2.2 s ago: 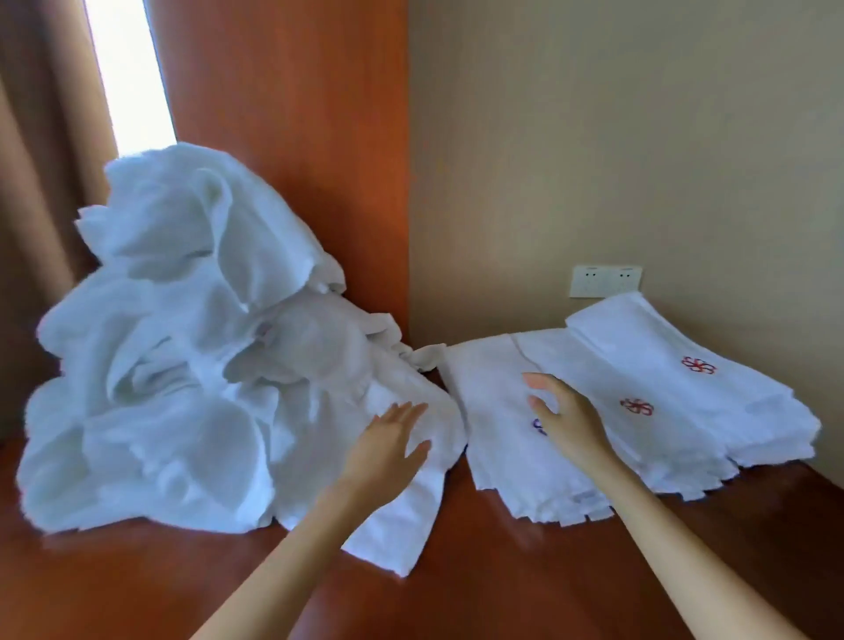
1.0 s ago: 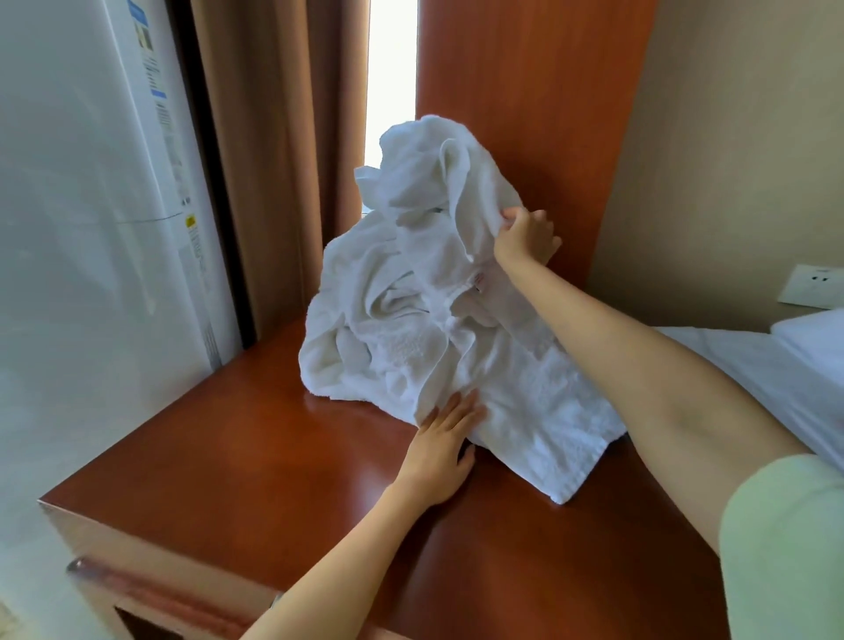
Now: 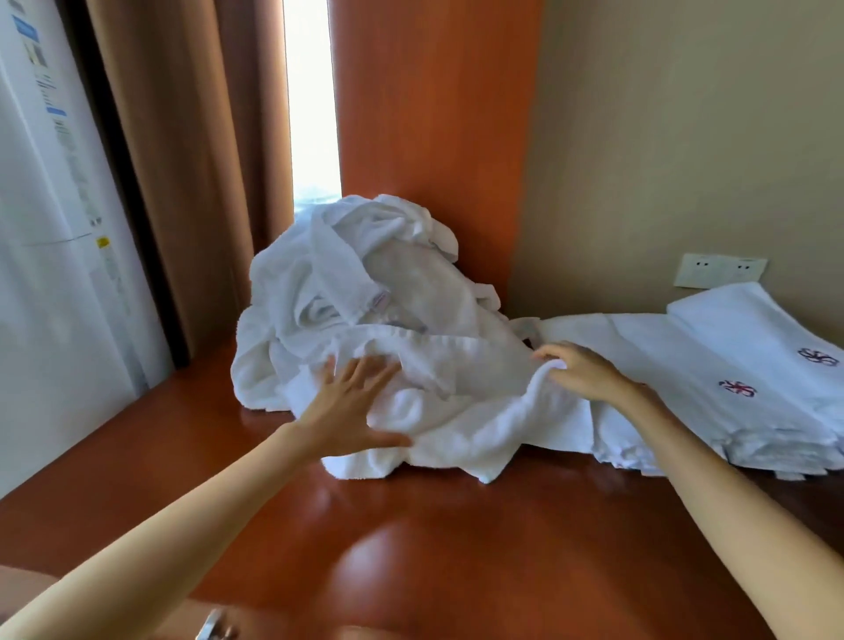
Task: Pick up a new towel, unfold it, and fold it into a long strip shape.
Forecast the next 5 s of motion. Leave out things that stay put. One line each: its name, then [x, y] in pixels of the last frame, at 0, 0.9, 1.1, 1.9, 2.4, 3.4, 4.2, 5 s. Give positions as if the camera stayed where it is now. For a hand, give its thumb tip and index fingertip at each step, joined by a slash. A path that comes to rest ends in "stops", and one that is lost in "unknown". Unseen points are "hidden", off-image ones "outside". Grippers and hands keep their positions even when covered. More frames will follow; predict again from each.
white towel with purple flower: [442, 402] [418, 445] [413, 486] [393, 409] [392, 431] [382, 542] [358, 533] [368, 551]
left hand: [411, 440]/[400, 357] [396, 459]/[381, 376] [329, 471]/[286, 386] [113, 335]/[137, 330] [231, 470]/[230, 465] [176, 463]/[159, 444] [402, 407]/[426, 385] [420, 412]/[412, 414]
right hand: [545, 369]/[530, 365] [469, 477]/[482, 439] [454, 555]/[460, 481] [559, 323]/[565, 314] [451, 438]/[462, 391] [251, 524]/[243, 487] [513, 448]/[503, 452] [584, 468]/[579, 469]

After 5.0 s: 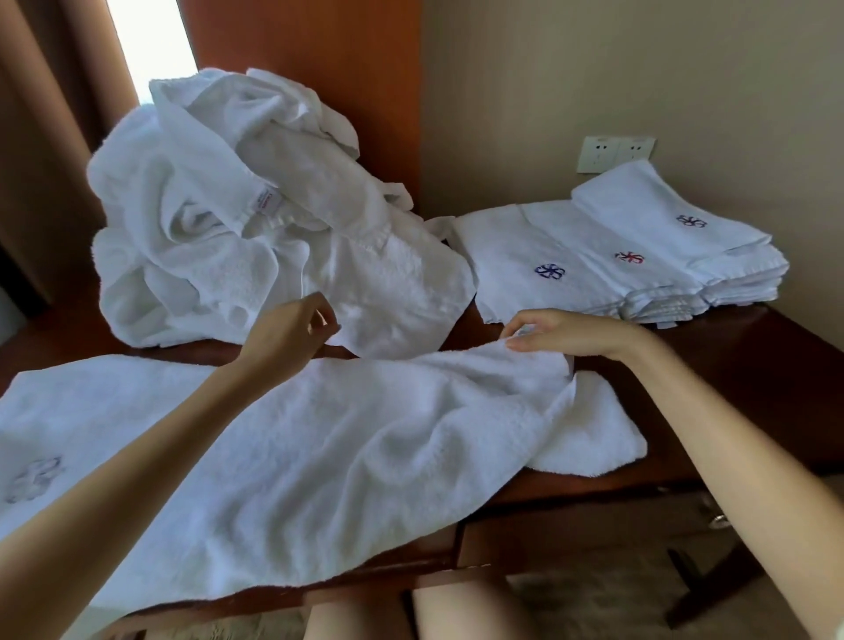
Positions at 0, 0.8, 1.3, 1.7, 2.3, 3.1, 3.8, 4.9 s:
white towel with purple flower: [303, 462] [359, 499] [354, 477] [341, 487] [295, 463] [271, 426] [272, 475] [274, 472]
left hand: [338, 321]/[330, 325] [423, 469]/[445, 398] [273, 370]/[290, 365] [202, 412]/[207, 381] [60, 403]/[36, 362] [14, 357]/[26, 336] outside outside
right hand: [504, 345]/[500, 348] [571, 320]/[570, 308] [448, 366]/[447, 339] [341, 379]/[342, 359] [298, 346]/[295, 337] [273, 286]/[265, 293] [231, 434]/[206, 427] [232, 464]/[201, 460]

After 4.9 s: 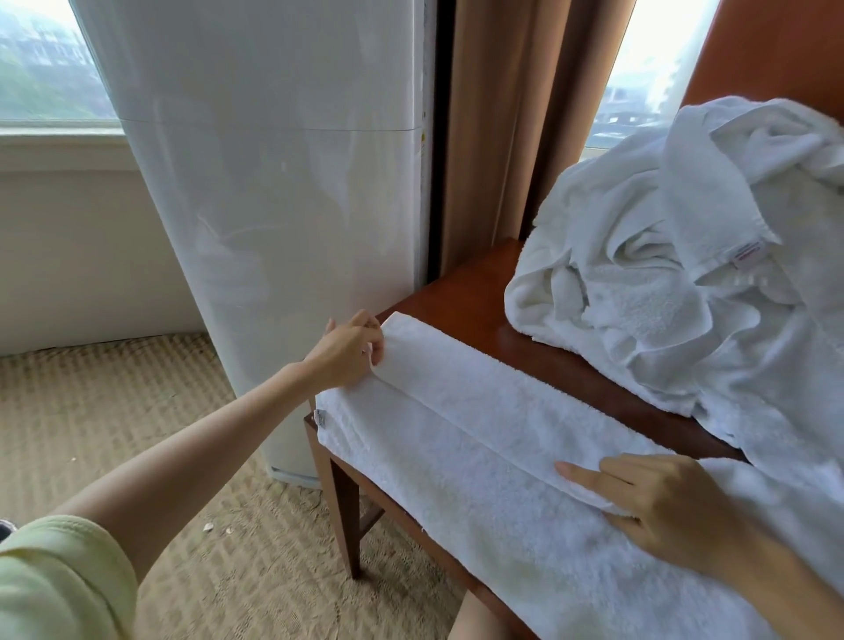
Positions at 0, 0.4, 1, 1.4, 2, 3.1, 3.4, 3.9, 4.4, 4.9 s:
white towel with purple flower: [620, 541] [625, 537] [635, 560] [635, 569] [681, 591] [647, 565] [652, 554] [655, 561] [642, 548] [708, 618]
left hand: [352, 352]/[373, 364] [499, 402]/[514, 367] [623, 403]/[609, 382] [831, 487]/[794, 472] outside outside outside outside outside outside
right hand: [594, 506]/[559, 475] [597, 532]/[561, 472] [723, 485]/[719, 417] outside outside outside outside outside outside outside

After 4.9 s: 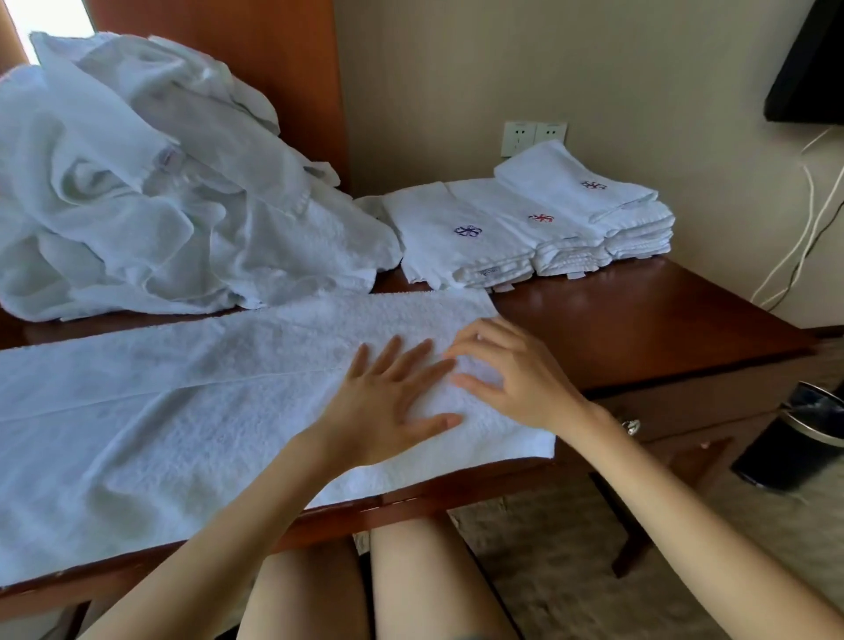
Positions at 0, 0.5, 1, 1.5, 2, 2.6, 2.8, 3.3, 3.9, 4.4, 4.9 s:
white towel with purple flower: [224, 416] [231, 413] [216, 394] [225, 368] [226, 365] [197, 382] [217, 382] [193, 384] [200, 368] [212, 365] [217, 361]
left hand: [456, 419]/[453, 352] [446, 454]/[440, 362] [340, 339]/[353, 321] [344, 311]/[343, 285] [369, 307]/[340, 296] [342, 311]/[329, 296] [258, 352]/[261, 328] outside/[20, 392] outside outside outside
right hand: [447, 373]/[445, 354] [473, 359]/[485, 376] [490, 372]/[456, 309] [476, 334]/[475, 346] [469, 293]/[497, 309] [376, 326]/[375, 300] [380, 325]/[379, 297] [185, 399]/[168, 377] [166, 330]/[213, 333] [142, 336]/[178, 343] [156, 332]/[164, 333]

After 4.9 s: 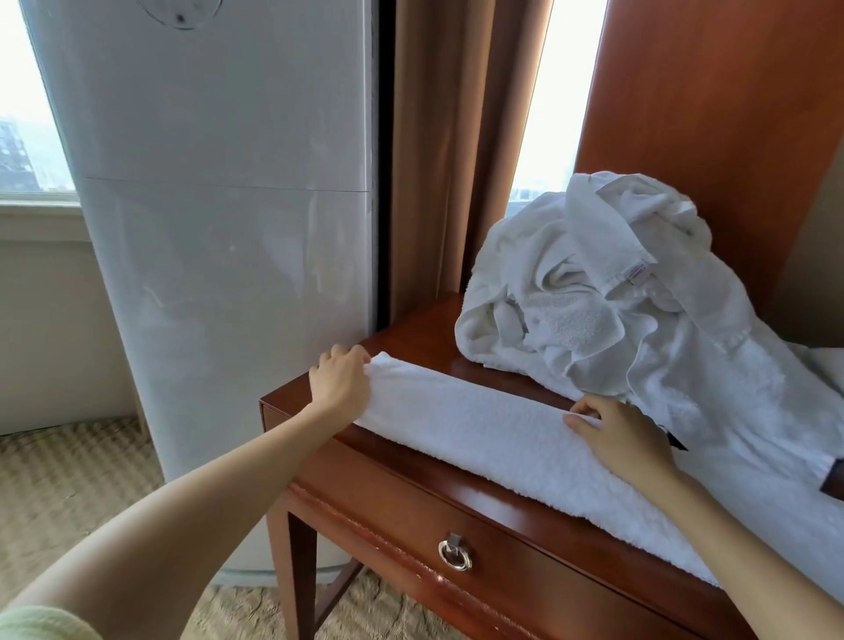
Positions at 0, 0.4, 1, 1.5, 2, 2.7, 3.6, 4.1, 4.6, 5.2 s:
white towel with purple flower: [613, 468] [610, 478] [635, 487] [632, 495] [656, 501] [736, 515] [545, 425] [489, 432] [490, 435] [485, 426]
left hand: [360, 368]/[364, 355] [484, 419]/[481, 389] [378, 382]/[340, 367] [770, 530]/[748, 466] [823, 554]/[843, 499] outside [470, 352]/[480, 323] [368, 387]/[384, 345] [376, 396]/[403, 358] [641, 497]/[622, 433]
right hand: [567, 414]/[569, 417] [498, 431]/[491, 401] [578, 439]/[587, 406] [764, 502]/[745, 462] outside outside [594, 451]/[588, 390] [551, 458]/[530, 398] [556, 418]/[554, 387] [684, 440]/[652, 437]

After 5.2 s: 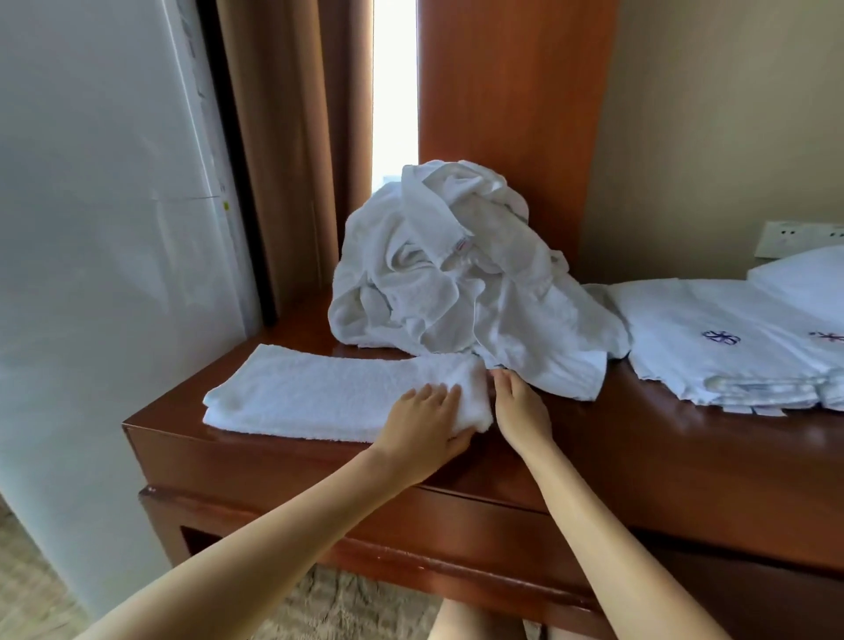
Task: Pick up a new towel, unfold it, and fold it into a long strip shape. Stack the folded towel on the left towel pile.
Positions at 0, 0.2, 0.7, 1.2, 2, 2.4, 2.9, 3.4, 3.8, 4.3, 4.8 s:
white towel with purple flower: [350, 396] [351, 390] [552, 278] [712, 252] [692, 279] [680, 298] [679, 301] [686, 289] [698, 295] [680, 289] [680, 289]
white towel with small label: [455, 218] [455, 218] [455, 218] [455, 218] [455, 218] [455, 218] [455, 218] [455, 218] [455, 218] [455, 218] [490, 208]
left hand: [469, 421]/[457, 376] [441, 350]/[424, 390] [494, 148]/[522, 172] [647, 400]/[644, 391] [704, 334]/[672, 301] [697, 332]/[685, 300] [692, 339]/[666, 305] [690, 347]/[666, 317] [525, 331]/[513, 282] [502, 336]/[470, 301] [501, 338]/[472, 302]
right hand: [500, 371]/[485, 375] [510, 355]/[505, 350] [569, 222]/[567, 205] [724, 158]/[732, 151] [661, 238]/[669, 244] [671, 269]/[698, 245] [642, 277]/[650, 267] [695, 327]/[696, 305] [638, 309]/[641, 294] [448, 211]/[473, 182] [522, 243]/[535, 264]

